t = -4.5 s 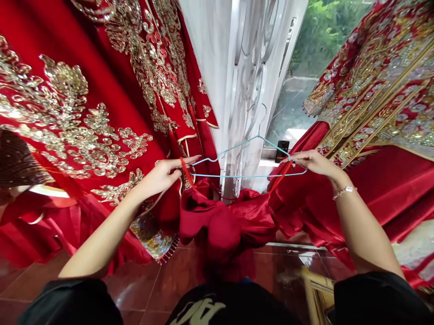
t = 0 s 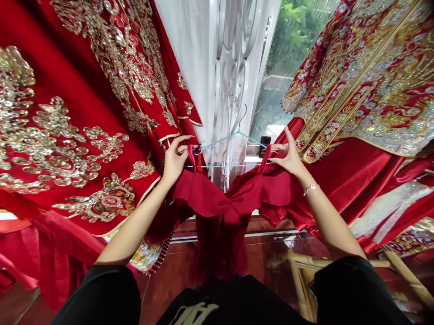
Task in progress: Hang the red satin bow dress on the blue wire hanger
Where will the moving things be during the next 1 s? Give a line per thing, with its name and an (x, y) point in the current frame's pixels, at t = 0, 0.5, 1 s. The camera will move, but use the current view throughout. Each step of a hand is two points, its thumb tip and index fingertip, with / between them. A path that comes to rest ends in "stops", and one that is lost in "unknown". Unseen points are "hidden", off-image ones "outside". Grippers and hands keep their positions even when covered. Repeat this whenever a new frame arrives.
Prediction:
left hand: (193, 150)/(191, 138) (192, 154)/(202, 142) (183, 184)/(184, 182)
right hand: (266, 160)/(283, 127) (271, 165)/(263, 155) (273, 172)/(271, 156)

